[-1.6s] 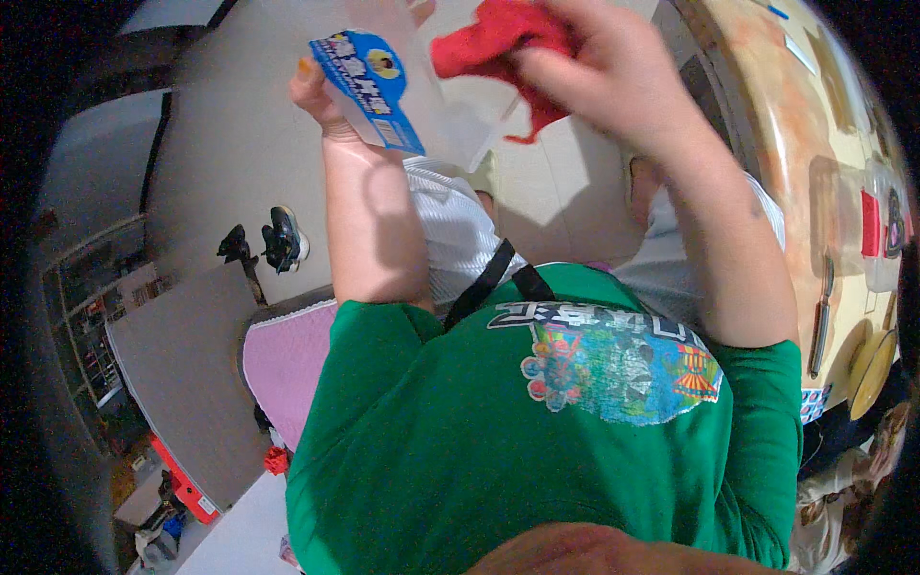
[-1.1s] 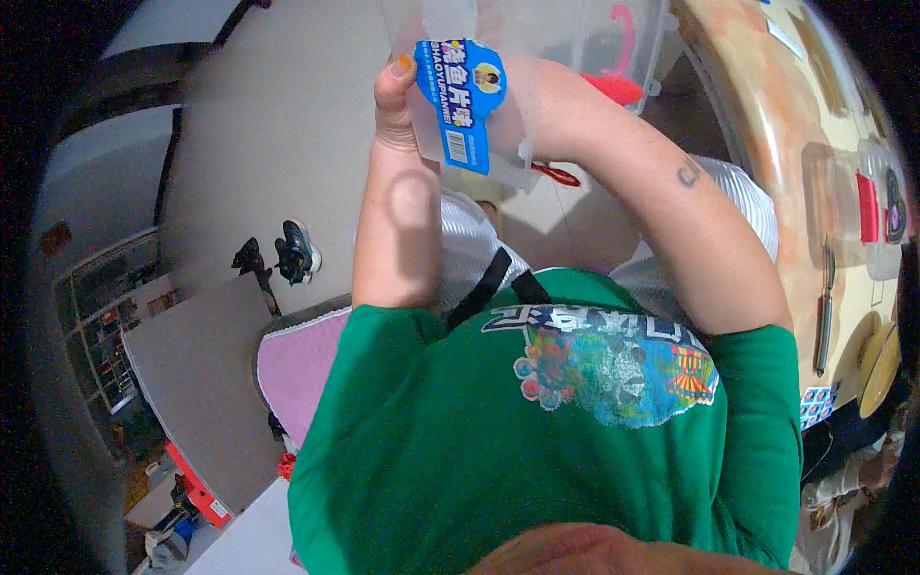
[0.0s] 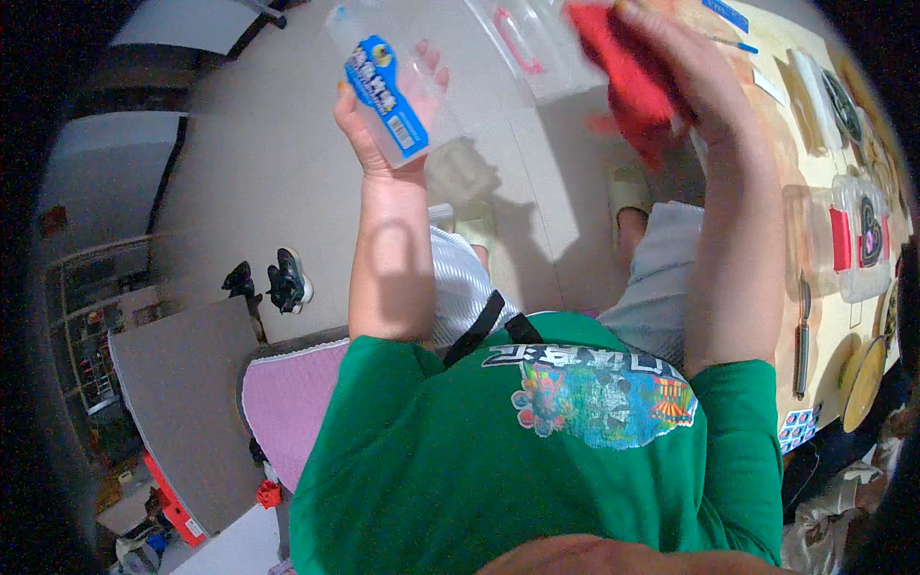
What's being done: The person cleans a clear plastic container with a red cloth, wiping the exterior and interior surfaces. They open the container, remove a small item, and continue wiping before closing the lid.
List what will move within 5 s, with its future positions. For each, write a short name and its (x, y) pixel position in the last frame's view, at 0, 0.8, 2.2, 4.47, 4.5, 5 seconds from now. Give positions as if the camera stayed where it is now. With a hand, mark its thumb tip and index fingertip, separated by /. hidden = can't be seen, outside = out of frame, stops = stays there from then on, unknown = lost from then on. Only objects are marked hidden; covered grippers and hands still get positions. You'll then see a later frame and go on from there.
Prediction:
clear plastic container with pink handle and blue label: (410, 75) (431, 86) (427, 56) (459, 54) (458, 52) (517, 69)
red cloth: (630, 79) (578, 192) (751, 176) (739, 193) stops
white tissue bundle: (815, 98) (815, 98) (815, 98) (464, 71) (467, 71) (523, 72)
pen with blue cap: (733, 43) (733, 43) (733, 43) (717, 32) (709, 33) (492, 112)
left hand: (346, 83)/(390, 45) (355, 91)/(395, 57) (343, 79)/(403, 41) (352, 82)/(448, 18) (344, 85)/(443, 14) (410, 67)/(508, 28)
right hand: (612, 31)/(600, 45) (559, 134)/(558, 121) (759, 188)/(769, 165) (731, 36)/(727, 24) (730, 29)/(727, 17) outside

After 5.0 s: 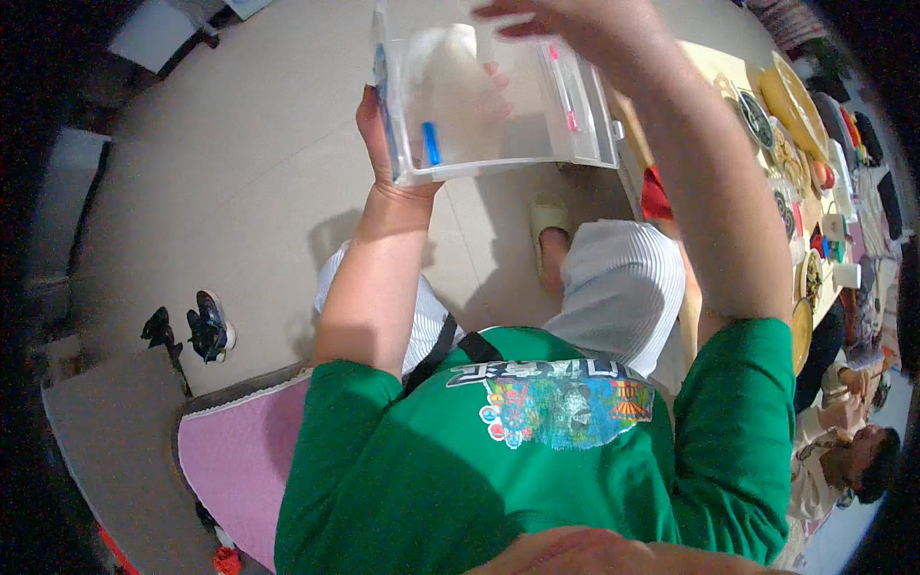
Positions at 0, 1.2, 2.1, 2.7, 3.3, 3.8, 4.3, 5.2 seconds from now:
clear plastic container with pink handle and blue label: (463, 89) (439, 83) (461, 93) (474, 101) (461, 82) (440, 73) (453, 70) (372, 83)
white tissue bundle: (454, 89) (435, 92) (462, 97) (485, 112) (450, 106) (436, 100) (444, 104) (384, 106)
pen with blue cap: (428, 132) hidden hidden hidden (385, 127) (370, 127) (383, 130) (321, 153)
small white packet: hidden (638, 31) (400, 94) (473, 39) (633, 48) (685, 115) hidden hidden
blue VIP card: (675, 44) (675, 44) (675, 44) (675, 44) (675, 44) (675, 44) (680, 46) (639, 13)
left hand: (354, 85)/(456, 46) (322, 92)/(428, 35) (347, 81)/(433, 39) (374, 80)/(431, 53) (357, 82)/(439, 42) (324, 92)/(423, 34) (346, 75)/(441, 32) (290, 113)/(353, 63)
right hand: outside (650, 21)/(638, 10) (523, 49)/(513, 16) (512, 27)/(498, 14) (637, 65)/(634, 39) (699, 111)/(712, 104) (675, 56)/(681, 53) (625, 25)/(611, 12)

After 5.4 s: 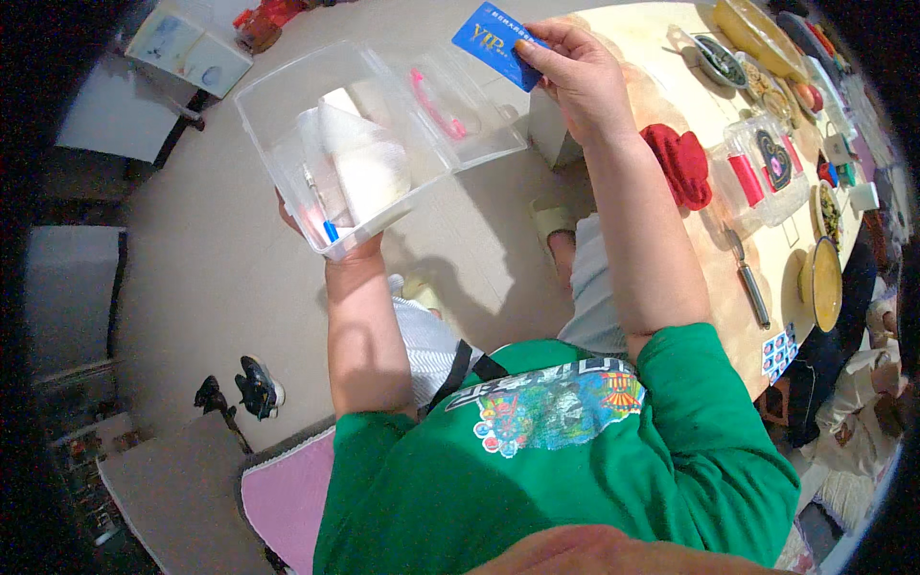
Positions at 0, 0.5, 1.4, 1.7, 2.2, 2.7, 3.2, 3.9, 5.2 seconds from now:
clear plastic container with pink handle and blue label: (342, 144) (347, 141) (360, 148) (361, 150) (363, 151) (354, 138) (335, 140) (381, 127) (302, 182)
white tissue bundle: (361, 155) (367, 159) (380, 168) (382, 170) (380, 169) (371, 149) (357, 154) (388, 141) (311, 196)
pen with blue cap: (321, 204) (322, 208) (332, 214) (333, 216) (332, 216) (332, 211) (312, 212) (345, 188) hidden
blue VIP card: (502, 45) (484, 61) (481, 67) (482, 65) (502, 79) (530, 47) (776, 344) (777, 330) (842, 284)
sheet of small blue ID photos: (779, 352) (779, 352) (779, 352) (779, 352) (779, 352) (779, 352) (779, 352) (779, 352) (851, 294)
left hand: (279, 181)/(323, 124) (273, 185)/(332, 119) (282, 181)/(342, 113) (280, 181)/(343, 113) (277, 184)/(341, 112) (292, 177)/(361, 110) (294, 162)/(349, 112) (330, 134)/(359, 92) (269, 187)/(289, 155)
right hand: (527, 40)/(522, 31) (517, 49)/(498, 24) (514, 62)/(497, 29) (516, 67)/(497, 28) (516, 61)/(518, 54) (525, 54)/(522, 45) (773, 333)/(774, 328) (763, 329)/(780, 331) (826, 283)/(834, 284)

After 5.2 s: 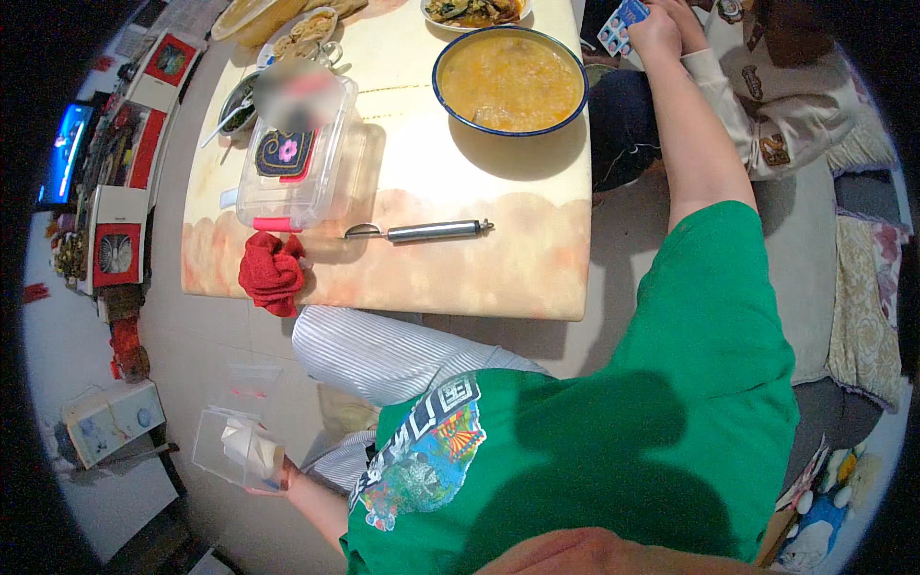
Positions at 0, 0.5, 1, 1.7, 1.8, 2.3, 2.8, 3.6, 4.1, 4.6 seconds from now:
clear plastic container with pink handle and blue label: (240, 446) (233, 444) (218, 449) (237, 412) (236, 418) (239, 423) (236, 425) (236, 413) (231, 410) (232, 397)
white tissue bundle: (250, 446) (246, 446) (231, 446) (243, 402) (240, 400) (241, 421) (242, 412) hidden hidden hidden
pen with blue cap: hidden hidden (253, 485) (265, 434) (256, 429) (259, 451) hidden hidden hidden hidden
blue VIP card: (634, 13) (634, 33) hidden hidden hidden hidden hidden hidden hidden hidden
left hand: (232, 468)/(223, 440) (224, 469)/(218, 436) (218, 468)/(208, 434) (233, 435)/(217, 406) (237, 441)/(219, 410) (240, 470)/(215, 435) (234, 465)/(218, 421) (238, 443)/(232, 413) (237, 446)/(228, 415) (243, 424)/(226, 406)
right hand: (630, 26)/(641, 15) (641, 32)/(647, 17) outside (245, 359)/(242, 343) (235, 361)/(244, 337) (204, 320)/(214, 324) (192, 311)/(198, 320) (275, 416)/(226, 395) (248, 414)/(229, 339) (231, 382)/(214, 339)

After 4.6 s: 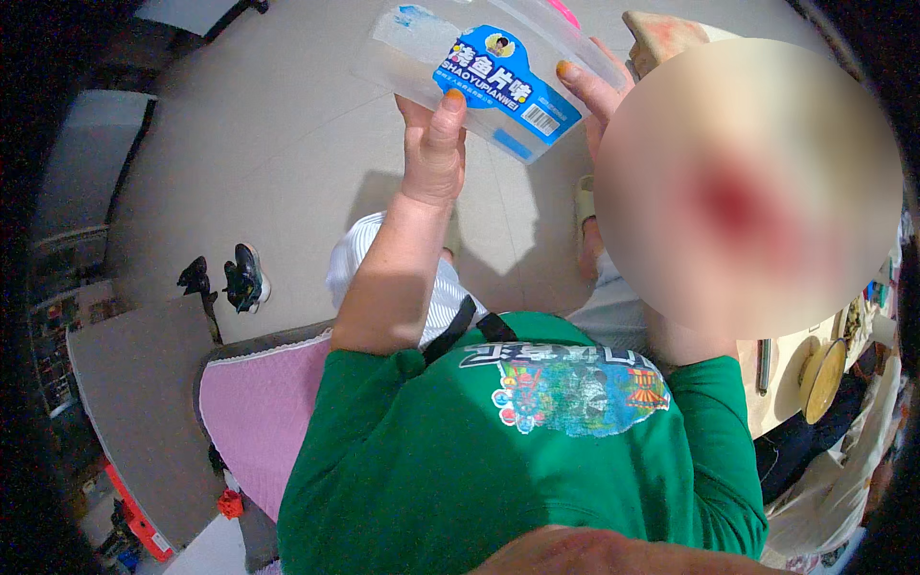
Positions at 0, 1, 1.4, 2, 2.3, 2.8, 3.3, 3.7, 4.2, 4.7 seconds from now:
clear plastic container with pink handle and blue label: (489, 69) (416, 64) (415, 74) (413, 73) (427, 82) (475, 90) (512, 115) (521, 127) (499, 113) (488, 109)
red cloth: (730, 206) (730, 206) (730, 206) (735, 164) (427, 102) (507, 65) (514, 47) (522, 46) (519, 54) (543, 64)
left hand: (451, 98)/(433, 52) (381, 97)/(383, 42) (307, 98)/(367, 34) (311, 98)/(367, 37) (364, 78)/(435, 43) (423, 80)/(438, 58) (474, 100)/(461, 59) (489, 113)/(468, 68) (475, 106)/(442, 59) (485, 113)/(428, 58)
right hand: (558, 82)/(585, 41) (486, 157)/(513, 57) (522, 159)/(547, 79) (740, 167)/(746, 140) (498, 116)/(463, 40) (529, 80)/(527, 29) (532, 82)/(514, 46) (560, 57)/(545, 20) (550, 78)/(538, 42) (577, 71)/(567, 38)

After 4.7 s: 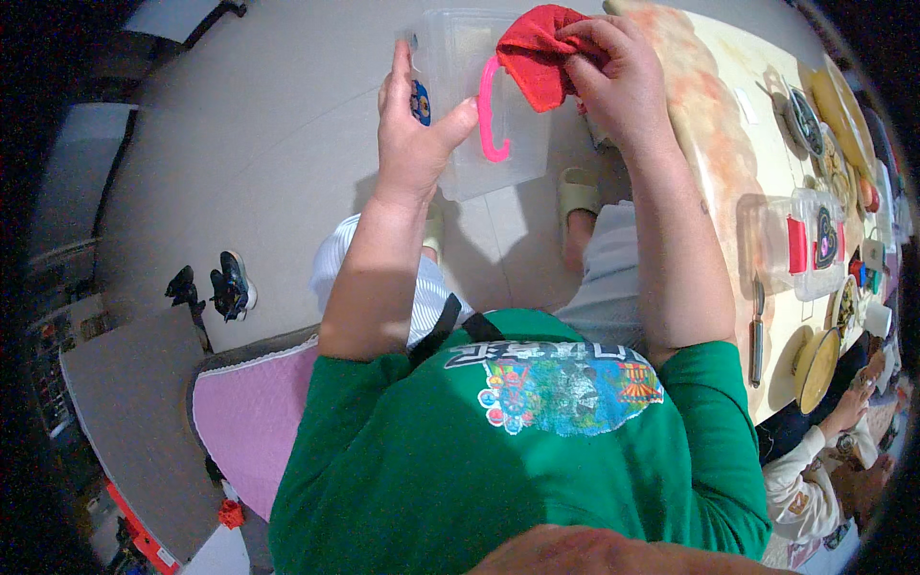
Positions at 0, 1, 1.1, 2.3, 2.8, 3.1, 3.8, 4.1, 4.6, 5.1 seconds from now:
clear plastic container with pink handle and blue label: (482, 101) (475, 103) (471, 102) (503, 117) (482, 116) (429, 86) (416, 59) (428, 70) (427, 60) (419, 59)
red cloth: (543, 53) (562, 53) (575, 53) (573, 38) (559, 42) (497, 74) (456, 105) (509, 62) (478, 79) (516, 110)
left hand: (479, 105)/(418, 49) (503, 135)/(431, 43) (499, 134)/(426, 41) (434, 96)/(477, 89) (424, 96)/(454, 82) (367, 74)/(406, 54) (367, 75)/(405, 61) (352, 80)/(424, 56) (348, 75)/(409, 46) (371, 79)/(368, 43)
right hand: (575, 62)/(567, 28) (559, 54)/(553, 38) (569, 49)/(564, 37) (564, 38)/(554, 12) (561, 47)/(549, 19) (510, 93)/(500, 72) (470, 141)/(452, 119) (509, 91)/(496, 63) (479, 107)/(469, 83) (494, 61)/(510, 49)

